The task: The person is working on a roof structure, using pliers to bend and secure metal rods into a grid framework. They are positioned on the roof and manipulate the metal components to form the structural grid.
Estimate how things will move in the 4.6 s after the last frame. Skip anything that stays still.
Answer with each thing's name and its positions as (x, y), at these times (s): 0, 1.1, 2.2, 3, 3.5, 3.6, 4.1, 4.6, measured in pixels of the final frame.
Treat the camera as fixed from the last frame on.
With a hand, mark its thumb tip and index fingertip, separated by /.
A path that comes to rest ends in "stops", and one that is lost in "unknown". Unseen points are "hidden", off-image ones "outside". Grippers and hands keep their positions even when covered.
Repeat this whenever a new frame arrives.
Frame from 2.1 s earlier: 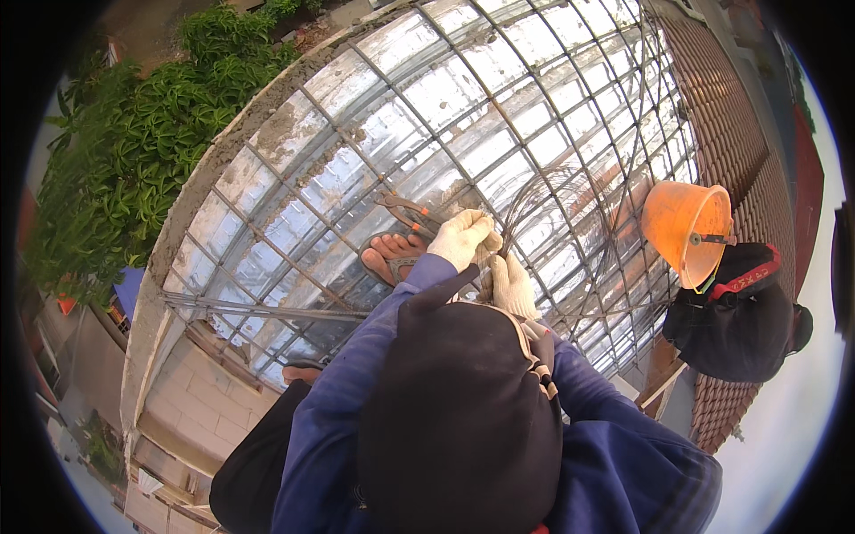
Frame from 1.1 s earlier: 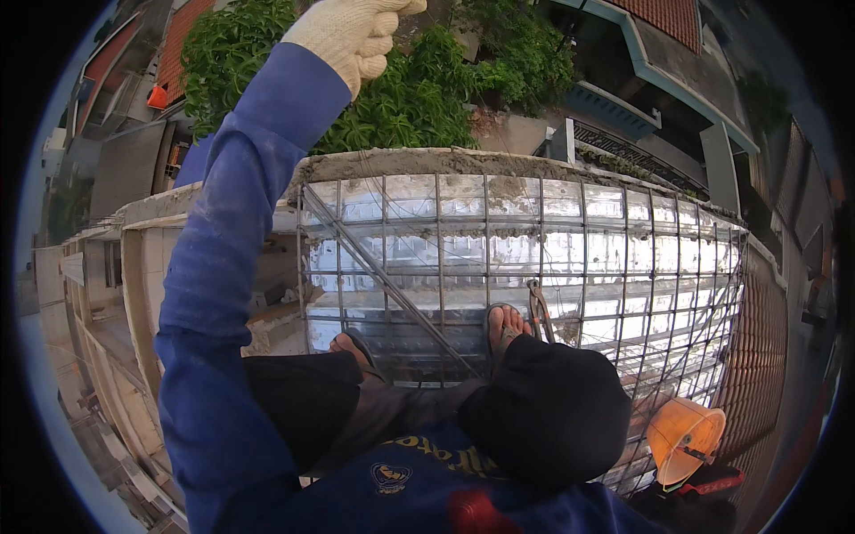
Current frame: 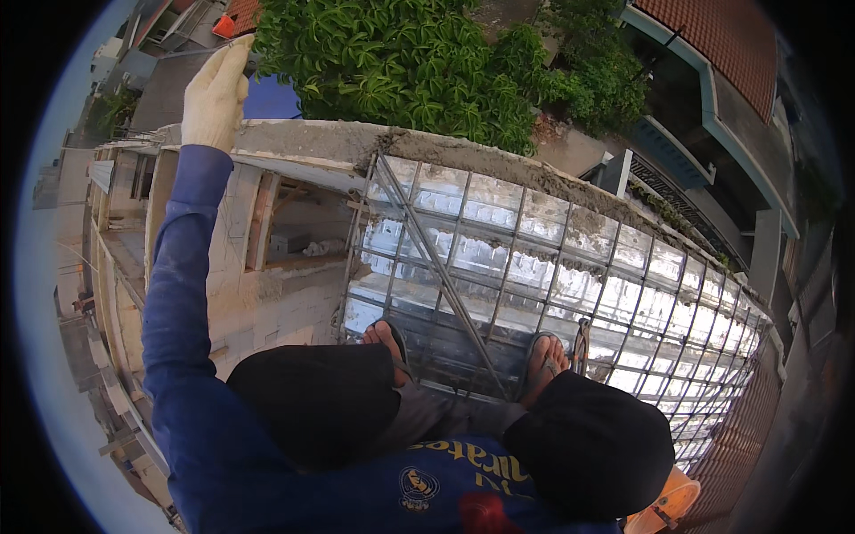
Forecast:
thin metal tie wire: (247, 43) (347, 214) (351, 223) (356, 218) (348, 218) stops
left hand: (243, 83)/(257, 82) (352, 213)/(346, 222) (357, 221)/(353, 229) (362, 217)/(356, 224) (357, 214)/(350, 224) stops
right hand: (581, 411)/(578, 421) (593, 236)/(629, 226) (601, 243)/(631, 223) (603, 241)/(630, 223) (597, 241)/(626, 226) (596, 239)/(626, 224) (593, 238)/(614, 219) (574, 194)/(577, 193)

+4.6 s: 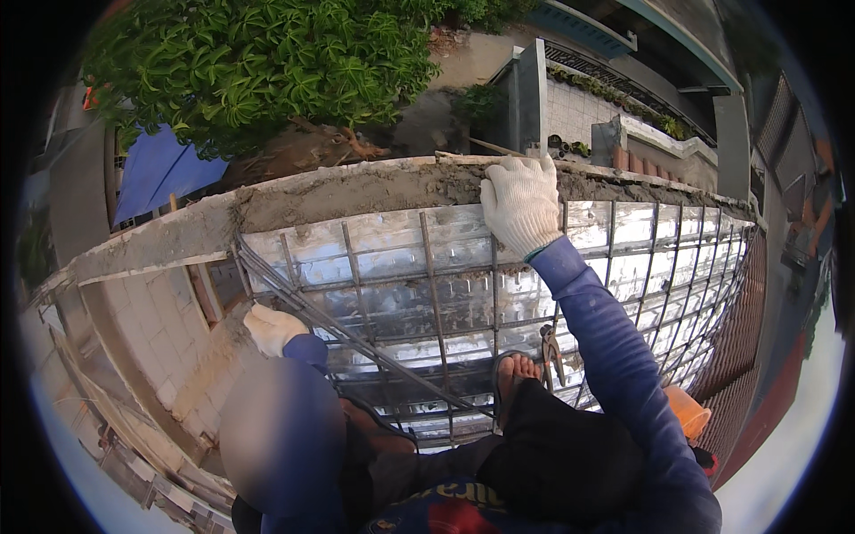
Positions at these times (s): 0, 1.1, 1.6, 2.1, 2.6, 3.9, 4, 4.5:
thin metal tie wire: (250, 306) (251, 305) (253, 302) (251, 302) (252, 301) (260, 292) (263, 296) (277, 299)
left hand: (255, 304)/(257, 308) (256, 301)/(256, 305) (258, 301)/(257, 305) (258, 302)/(257, 305) (258, 298)/(258, 300) (262, 294)/(266, 295) (267, 294)/(270, 296) (280, 299)/(279, 300)
right hand: (492, 182)/(497, 175) (424, 179)/(435, 178) (550, 160)/(556, 165) (521, 164)/(531, 165) (505, 156)/(511, 146) (467, 224)/(463, 187) (446, 277)/(425, 240) (420, 278)/(396, 250)

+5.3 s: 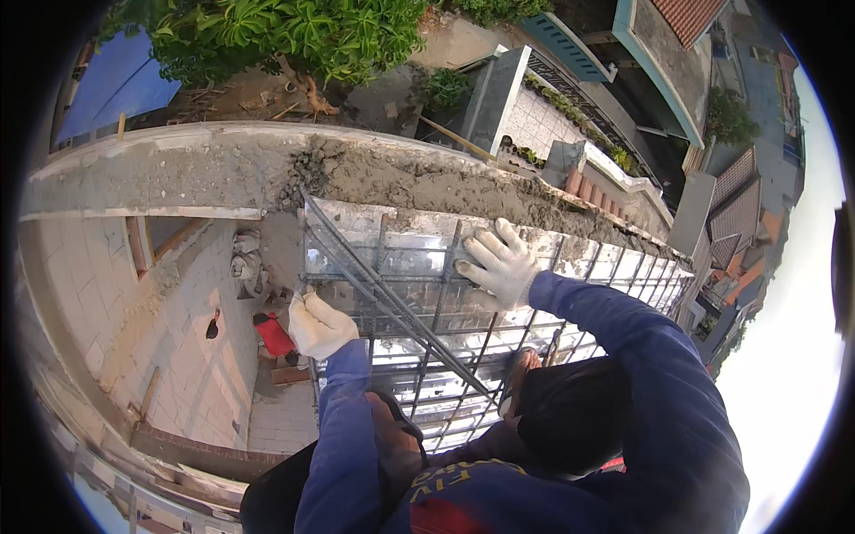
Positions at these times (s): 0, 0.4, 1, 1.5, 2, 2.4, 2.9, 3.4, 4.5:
thin metal tie wire: (302, 294) (299, 293) (294, 293) (291, 293) (291, 287) (270, 256) (162, 384) hidden hidden
left hand: (309, 293)/(304, 289) (287, 292)/(290, 289) (286, 302)/(293, 298) (300, 293)/(300, 293) (302, 284)/(296, 284) (271, 263)/(267, 257) (182, 394)/(177, 392) (357, 459)/(361, 453) (356, 444)/(358, 440)
right hand: (481, 298)/(464, 266) (469, 300)/(454, 271) (470, 301)/(454, 276) (481, 292)/(466, 271) (479, 292)/(464, 267) (492, 323)/(490, 301) (513, 309)/(517, 283) (454, 303)/(441, 265) (431, 321)/(426, 274)

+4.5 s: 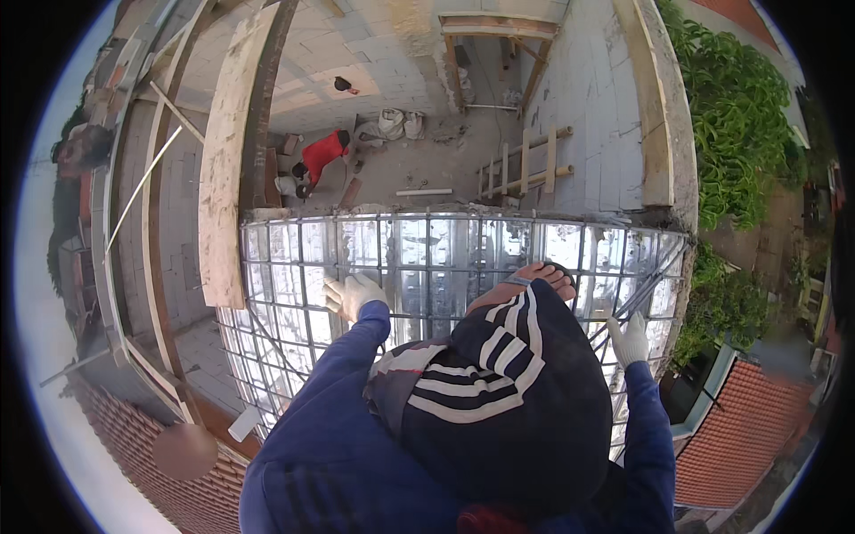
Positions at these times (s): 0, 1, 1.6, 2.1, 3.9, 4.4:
left hand: (378, 256)/(371, 258) (613, 140)/(601, 142) (639, 178)/(629, 168) (633, 157)/(621, 146) (651, 201)/(635, 191) (648, 195)/(632, 179)
right hand: (609, 317)/(632, 306) (644, 372)/(653, 386) (644, 378)/(653, 385) (644, 378)/(651, 382) (634, 379)/(645, 385) (633, 377)/(644, 385)

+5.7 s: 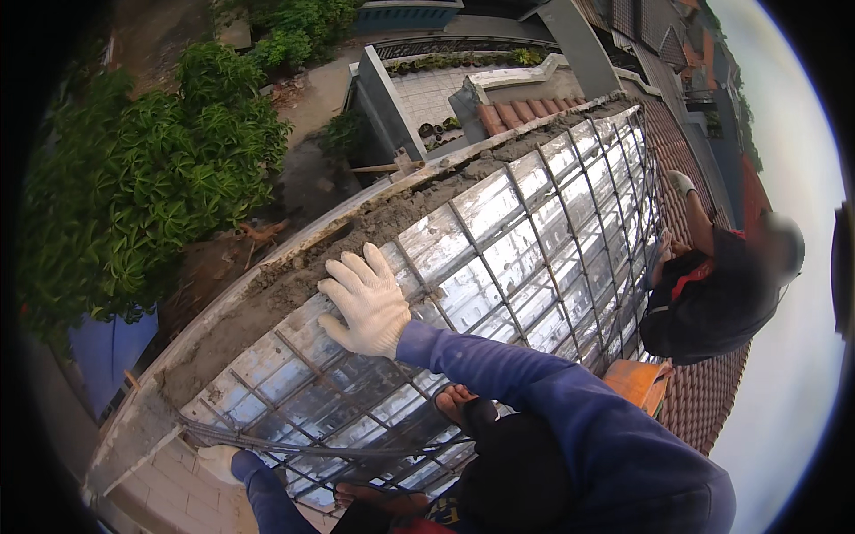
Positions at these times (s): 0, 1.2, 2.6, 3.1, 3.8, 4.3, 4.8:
thin metal tie wire: hidden hidden outside (238, 483) (285, 380) (271, 401) (231, 454)
left hand: (197, 449)/(200, 452) (190, 432)/(190, 433) outside/(215, 531) outside/(174, 528) (195, 516)/(196, 508) (193, 515)/(198, 506) (197, 523)/(189, 505)
right hand: (329, 318)/(326, 285) (327, 318)/(323, 284) (325, 525)/(306, 508) (331, 447)/(307, 429) (429, 213)/(423, 197) (413, 262)/(397, 249) (332, 394)/(306, 380)

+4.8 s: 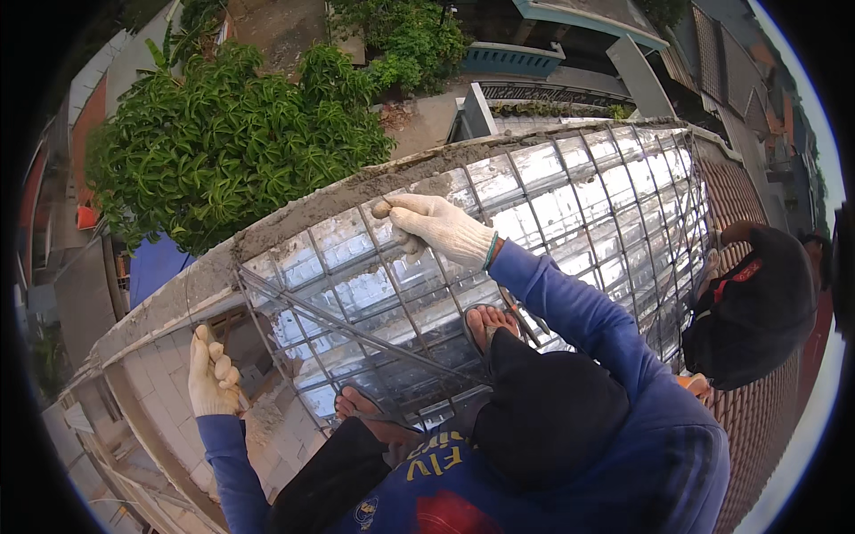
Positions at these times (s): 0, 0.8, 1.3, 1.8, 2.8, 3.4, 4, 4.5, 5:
thin metal tie wire: (283, 260) (285, 371) (347, 360) (347, 344) (317, 355) (308, 351) (317, 350) (319, 353) (318, 357)
left hand: (198, 338)/(203, 323) (280, 358)/(287, 348) (317, 381)/(296, 375) (349, 367)/(355, 354) (325, 373)/(334, 355) (318, 374)/(323, 363) (319, 368)/(324, 355) (322, 368)/(333, 360) (318, 368)/(325, 358)
right hand: (393, 212)/(377, 214) (395, 233)/(399, 241) (352, 355)/(347, 350) (350, 329)/(348, 324) (259, 315)/(282, 337) (264, 330)/(286, 333) (272, 326)/(294, 334) (278, 326)/(297, 344) (286, 349)/(306, 355)

